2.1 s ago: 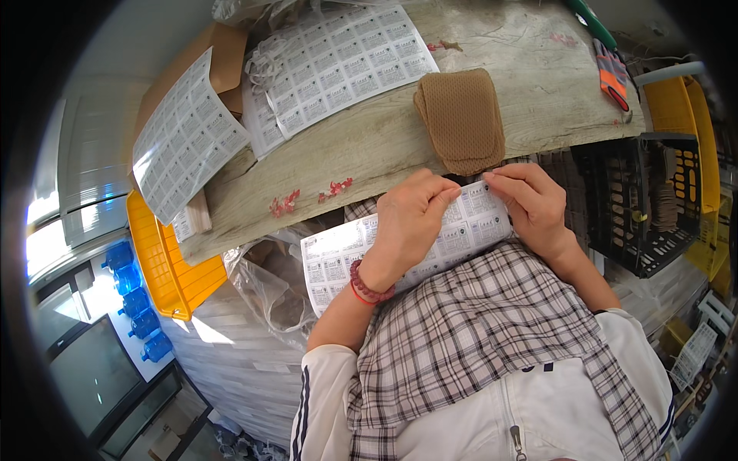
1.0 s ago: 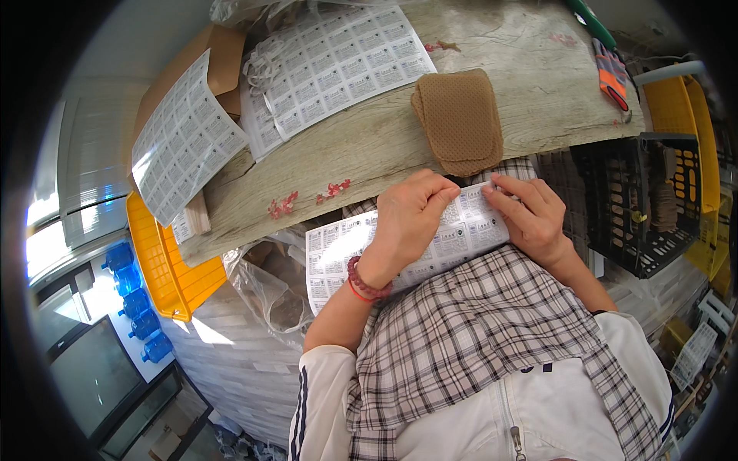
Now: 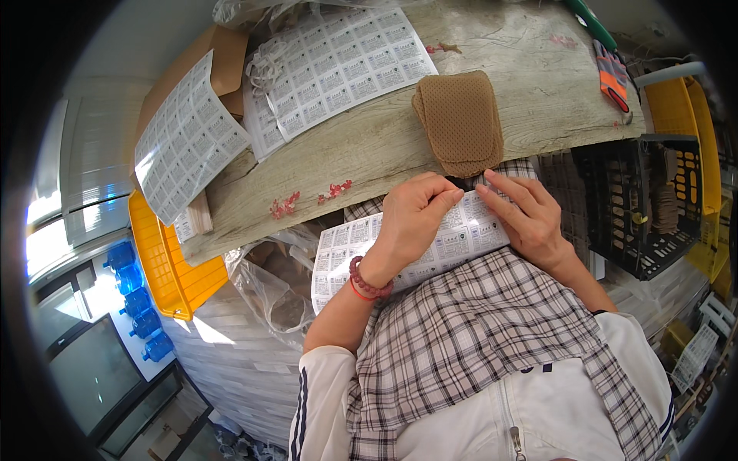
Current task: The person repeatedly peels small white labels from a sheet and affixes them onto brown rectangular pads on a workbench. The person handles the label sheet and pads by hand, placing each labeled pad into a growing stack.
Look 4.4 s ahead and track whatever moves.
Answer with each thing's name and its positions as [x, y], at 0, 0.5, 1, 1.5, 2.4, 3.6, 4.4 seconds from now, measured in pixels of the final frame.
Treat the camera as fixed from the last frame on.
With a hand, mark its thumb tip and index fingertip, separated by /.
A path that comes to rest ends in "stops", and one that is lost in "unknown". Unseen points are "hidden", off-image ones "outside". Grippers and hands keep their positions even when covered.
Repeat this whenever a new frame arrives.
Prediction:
small white label: [473, 201] [473, 201] [473, 201] [473, 201] [473, 201] [490, 201] [493, 205]
left hand: [455, 194]/[452, 198] [458, 196]/[455, 196] [470, 215]/[470, 206] [470, 220]/[469, 216] [466, 205]/[463, 202] stops
right hand: [498, 207]/[483, 187] [500, 199]/[496, 177] [510, 192]/[501, 196] [507, 209]/[506, 210] [506, 204]/[498, 191] [505, 196]/[511, 186] [505, 214]/[506, 208]

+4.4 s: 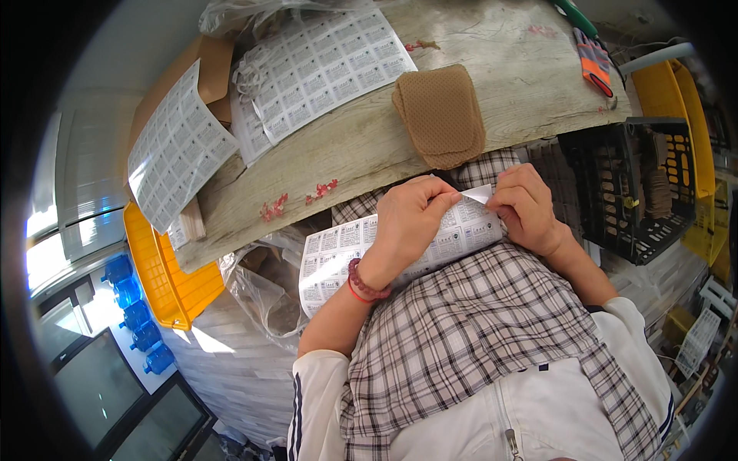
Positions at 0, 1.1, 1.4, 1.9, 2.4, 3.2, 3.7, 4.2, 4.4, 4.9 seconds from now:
white label sheet: [402, 243] [396, 240] [387, 228] [391, 215] [390, 211] [389, 207] [391, 210] stops
brown rectangular pad: [442, 111] [442, 111] [442, 111] [442, 111] [442, 111] [442, 111] [442, 111] [442, 111] [438, 106] [500, 63]
small white label: [476, 194] [475, 189] [491, 200] [444, 103] [442, 100] [438, 96] [438, 100] [440, 99] [437, 100] [504, 58]
left hand: [451, 197]/[450, 196] [436, 194]/[434, 198] [427, 177]/[423, 180] [443, 169]/[441, 163] [443, 169]/[443, 162] [437, 164]/[439, 164] [442, 164]/[441, 161] [443, 157]/[439, 157] stops
right hand: [490, 203]/[491, 197] [489, 188]/[495, 187] [505, 191]/[511, 187] [462, 96]/[466, 96] [461, 96]/[464, 97] [458, 97]/[463, 96] [459, 97]/[457, 83] [455, 87]/[457, 79] [451, 87]/[453, 77] [520, 47]/[517, 44]

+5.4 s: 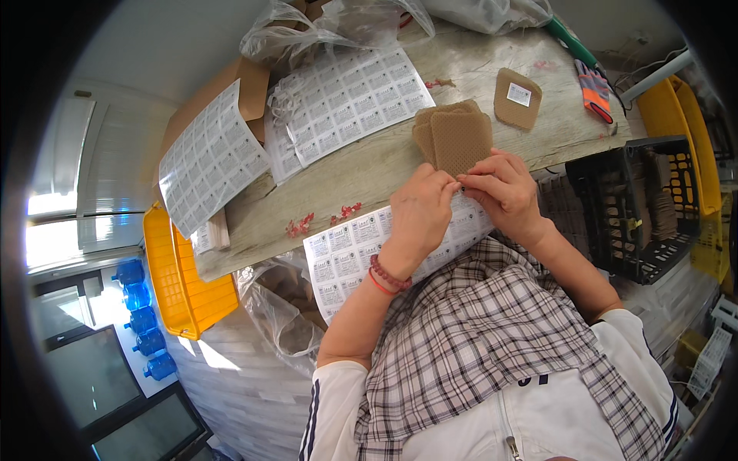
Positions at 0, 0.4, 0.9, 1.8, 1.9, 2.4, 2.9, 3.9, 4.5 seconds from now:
white label sheet: [406, 242] [411, 245] [417, 247] [420, 254] [420, 253] [417, 254] [410, 252] [418, 235] [419, 233]
small white label: hidden hidden hidden hidden hidden [475, 209] [481, 210] [469, 150] [465, 146]
left hand: [455, 184]/[450, 187] [451, 187]/[448, 190] [454, 191]/[450, 194] [465, 207]/[463, 208] [466, 205]/[461, 206] [470, 203]/[464, 205] [443, 203]/[442, 204] [453, 200]/[458, 193] [449, 199]/[455, 192]
right hand: [469, 190]/[465, 177] [473, 196]/[467, 186] [478, 202]/[472, 190] [483, 211]/[483, 199] [485, 210]/[484, 197] [486, 212]/[487, 207] [492, 212]/[496, 211] [483, 140]/[482, 141] [481, 141]/[481, 141]

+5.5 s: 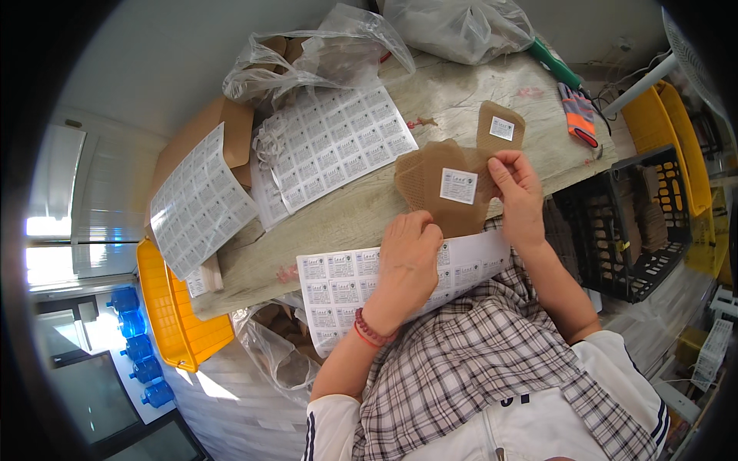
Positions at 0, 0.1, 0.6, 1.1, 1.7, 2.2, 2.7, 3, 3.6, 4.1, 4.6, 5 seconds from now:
white label sheet: [404, 284] [404, 284] [408, 291] [406, 297] [413, 300] [413, 303] [411, 305] [413, 300] [409, 299] [418, 291] [417, 278] [417, 276]
brown rectangular pad: [458, 189] [485, 165] [501, 136] stops
small white label: [458, 186] [488, 160] [500, 132] stops
small white label: hidden hidden hidden hidden [446, 287] [446, 287] [446, 287] [446, 287] [446, 270] [452, 282] [436, 188] [438, 186]
left hand: [435, 240]/[433, 240] [431, 243]/[429, 244] [443, 239]/[442, 236] [414, 253]/[413, 250] [430, 264]/[433, 260] [433, 266]/[433, 266] [435, 272]/[436, 272] [430, 264]/[429, 262] [428, 260]/[428, 257] [430, 251]/[427, 252] [441, 242]/[442, 236] [442, 241]/[442, 236]
right hand: [492, 158]/[489, 155] [518, 136]/[516, 133] [464, 240]/[459, 222] [460, 253]/[453, 246] [468, 257]/[461, 259] [467, 262]/[463, 263] [470, 274]/[466, 270] [468, 263]/[463, 251] [466, 254]/[469, 250] [481, 262]/[484, 259] [451, 169]/[451, 168] [450, 168]/[451, 166]

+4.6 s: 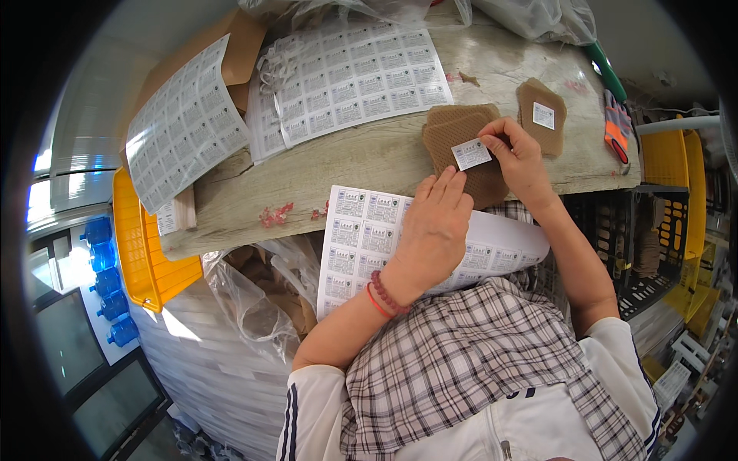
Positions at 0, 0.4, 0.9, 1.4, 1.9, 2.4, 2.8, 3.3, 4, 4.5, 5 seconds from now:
white label sheet: [424, 248] [424, 246] [427, 246] [427, 247] [429, 250] [428, 245] [421, 268] stops
brown rectangular pad: [467, 159] [467, 159] [467, 159] [467, 159] [472, 158] [550, 131] stops
small white label: [470, 153] [471, 151] [469, 151] [467, 153] [476, 155] [551, 127] stops
left hand: [459, 213]/[462, 207] [461, 213]/[462, 207] [456, 213]/[460, 210] [457, 214]/[457, 210] [458, 209]/[452, 208] [465, 189]/[459, 187] [427, 220]/[428, 219] [429, 232]/[428, 229] [433, 232]/[433, 227] [431, 231]/[431, 223] [412, 222]/[410, 220]
right hand: [485, 137]/[484, 136] [483, 136]/[484, 134] [481, 138]/[483, 136] [481, 140]/[480, 126] [500, 135]/[501, 132] [535, 145]/[535, 127] [454, 231]/[451, 223] [457, 243]/[450, 230] [452, 239]/[457, 227] [452, 235]/[454, 233] [469, 254]/[472, 255]

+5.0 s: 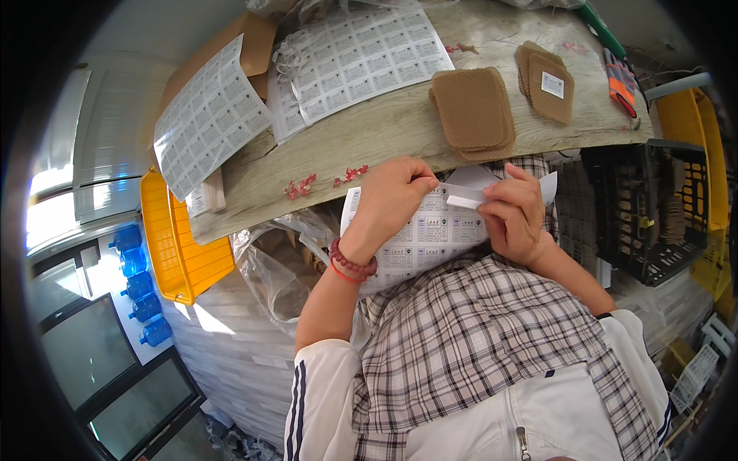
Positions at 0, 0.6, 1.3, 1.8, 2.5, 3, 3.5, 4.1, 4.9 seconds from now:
white label sheet: [436, 228] [457, 206] [451, 199] [451, 200] [451, 203] stops
small white label: [465, 198] [479, 98] [475, 104] [473, 102] [471, 107] [492, 93] [475, 106] stops
left hand: [428, 179]/[426, 180] [465, 157]/[463, 157] [460, 160]/[464, 151] [458, 160]/[462, 157] [461, 162]/[461, 158] [462, 165]/[467, 157] unknown
right hand: [484, 205]/[486, 204] [493, 86]/[493, 85] [488, 92]/[491, 91] [487, 95]/[491, 92] [489, 97]/[492, 95] [502, 82]/[502, 85] [489, 95]/[492, 93] [488, 97]/[491, 95] [490, 95]/[490, 82]

